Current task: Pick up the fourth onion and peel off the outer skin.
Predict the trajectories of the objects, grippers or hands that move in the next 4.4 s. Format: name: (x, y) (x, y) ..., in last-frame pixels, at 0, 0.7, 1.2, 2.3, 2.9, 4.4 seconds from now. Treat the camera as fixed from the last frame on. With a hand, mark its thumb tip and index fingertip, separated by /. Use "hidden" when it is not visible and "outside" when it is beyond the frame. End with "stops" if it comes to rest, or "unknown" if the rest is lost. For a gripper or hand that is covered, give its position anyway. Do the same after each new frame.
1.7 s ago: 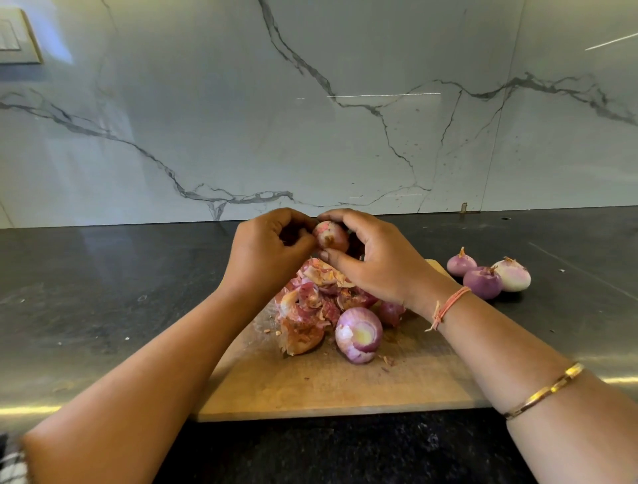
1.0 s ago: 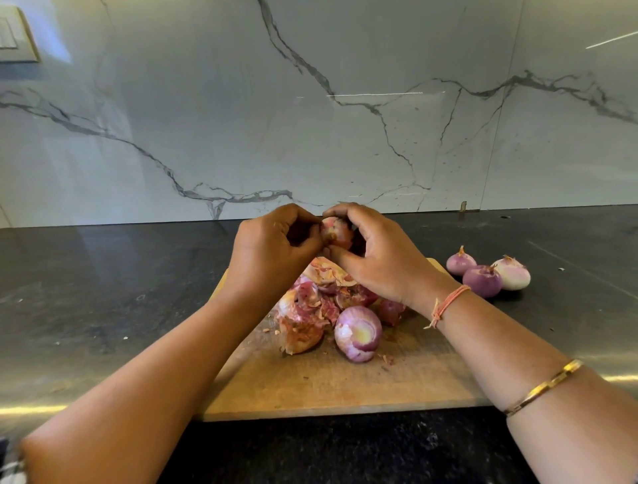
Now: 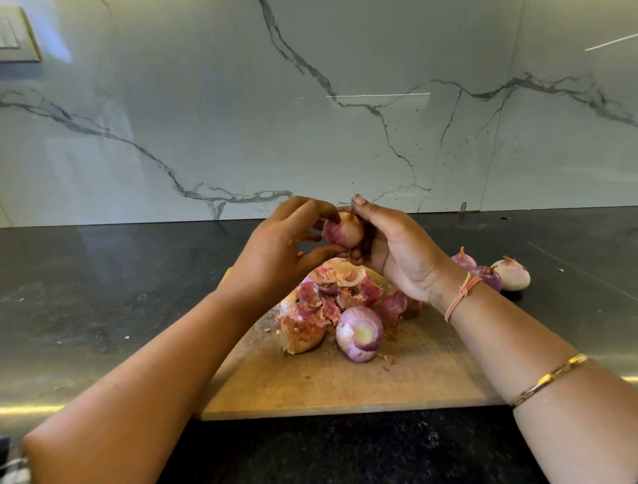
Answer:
small red onion: (344, 231) (346, 231) (351, 215) (336, 234) (345, 222) (342, 226)
left hand: (340, 247)/(333, 213) (343, 245)/(336, 218) (324, 233)/(316, 227) (311, 229)/(322, 226) (311, 229)/(317, 213) (310, 227)/(327, 220)
right hand: (351, 200)/(331, 221) (350, 206)/(330, 226) (347, 212)/(348, 203) (332, 255)/(315, 217) (343, 231)/(336, 207) (345, 231)/(335, 217)

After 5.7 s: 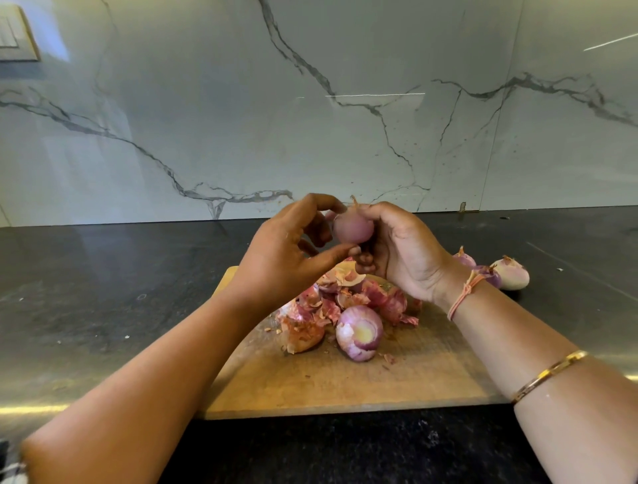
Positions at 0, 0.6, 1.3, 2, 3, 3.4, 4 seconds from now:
left hand: (359, 246)/(345, 208) (360, 249)/(343, 223) (360, 250)/(342, 226) (338, 228)/(328, 214) (328, 225)/(332, 214) (316, 221)/(320, 219) (330, 227)/(332, 210)
right hand: (352, 207)/(328, 221) (355, 211)/(333, 228) (353, 213)/(333, 232) (351, 211)/(345, 207) (326, 242)/(324, 213) (323, 245)/(326, 215) (333, 245)/(322, 211)

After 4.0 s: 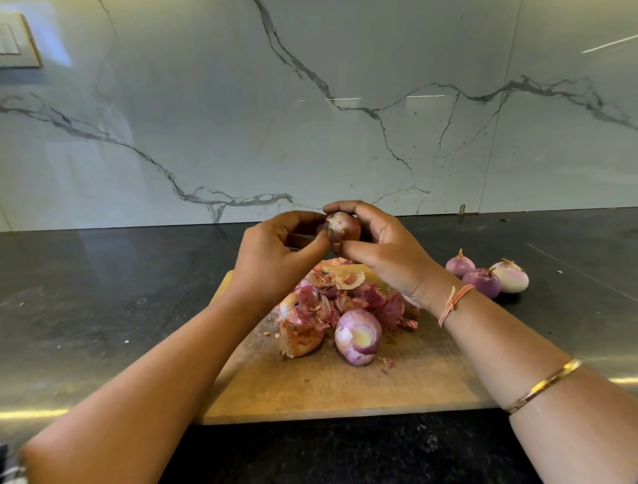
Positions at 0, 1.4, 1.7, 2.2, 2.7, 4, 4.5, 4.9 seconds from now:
left hand: (328, 231)/(330, 214) (328, 233)/(318, 200) (313, 226)/(301, 200) (299, 224)/(291, 203) (293, 231)/(300, 224) (350, 255)/(332, 228) (347, 251)/(323, 230) (349, 252)/(329, 223)
right hand: (332, 248)/(320, 215) (323, 251)/(315, 227) (321, 252)/(315, 229) (330, 250)/(315, 220) (342, 236)/(329, 208) (344, 235)/(329, 228) (350, 231)/(331, 225) (335, 231)/(323, 225)

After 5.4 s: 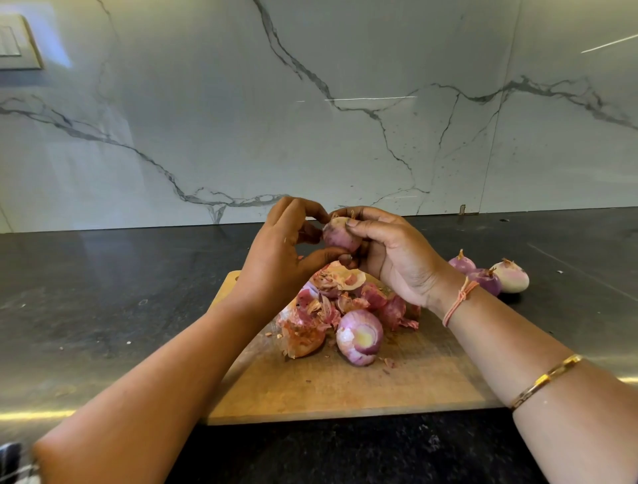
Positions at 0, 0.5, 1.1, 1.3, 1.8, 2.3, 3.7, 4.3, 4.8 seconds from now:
left hand: (348, 250)/(331, 221) (349, 257)/(332, 226) (329, 235)/(313, 217) (332, 238)/(311, 221) (326, 240)/(300, 226) (312, 235)/(294, 221) (304, 230)/(321, 223) (329, 240)/(336, 223) (332, 241)/(335, 231)
right hand: (342, 224)/(328, 219) (341, 230)/(323, 223) (331, 243)/(328, 218) (333, 250)/(316, 219) (330, 252)/(315, 219) (332, 242)/(320, 206) (327, 237)/(326, 215) (332, 249)/(320, 212) (328, 254)/(318, 217)

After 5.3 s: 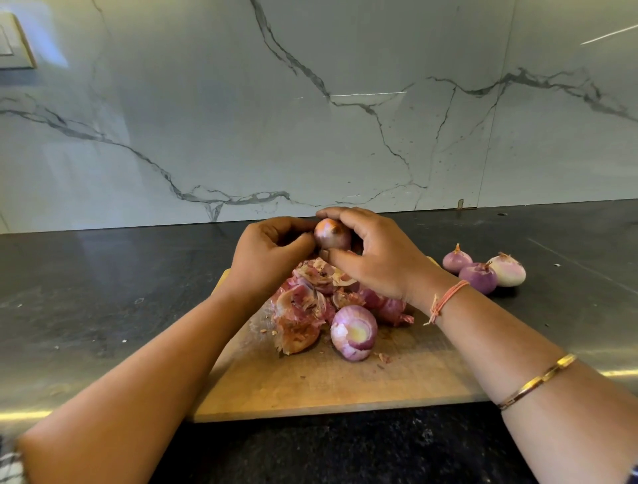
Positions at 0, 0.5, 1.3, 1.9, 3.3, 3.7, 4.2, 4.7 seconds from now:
small red onion: (332, 236) (329, 235) (329, 236) (338, 233) (346, 227) (348, 238) stops
left hand: (310, 239)/(325, 226) (307, 239)/(321, 227) (305, 238)/(321, 226) (324, 228)/(321, 229) (327, 231)/(325, 210) (350, 256)/(346, 216) (355, 256)/(348, 221) (356, 249)/(346, 224)
right hand: (321, 248)/(314, 210) (317, 250)/(312, 210) (315, 249)/(312, 213) (324, 242)/(322, 209) (341, 220)/(319, 204) (346, 212)/(329, 235) (345, 215)/(354, 243) (350, 212)/(355, 239)

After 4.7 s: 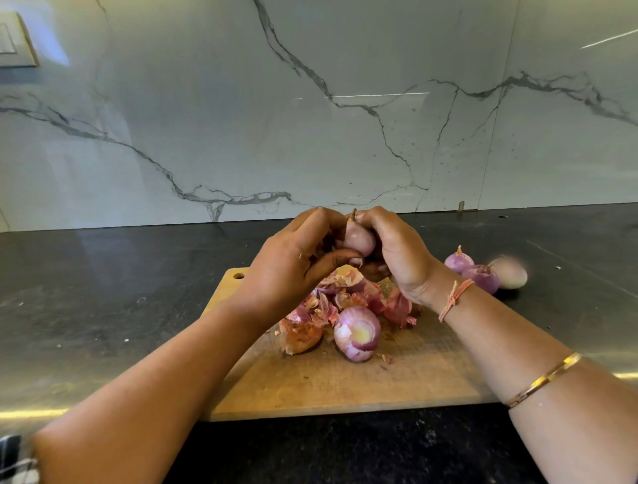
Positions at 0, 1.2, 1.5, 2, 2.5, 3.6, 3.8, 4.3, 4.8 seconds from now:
small red onion: (356, 239) (357, 229) (370, 215) (360, 232) (362, 242) (355, 229) (351, 224) (344, 229) (361, 227)
left hand: (360, 251)/(350, 225) (338, 229)/(337, 222) (335, 233)/(334, 230) (353, 241)/(347, 209) (355, 246)/(356, 223) (347, 237)/(326, 215) (334, 227)/(331, 206) (321, 219)/(323, 215) (341, 232)/(343, 210)
right hand: (354, 213)/(360, 240) (352, 197)/(342, 244) (372, 187)/(345, 224) (351, 202)/(349, 248) (349, 204)/(356, 258) (348, 191)/(346, 247) (347, 196)/(333, 233) (338, 210)/(328, 229) (354, 195)/(346, 242)

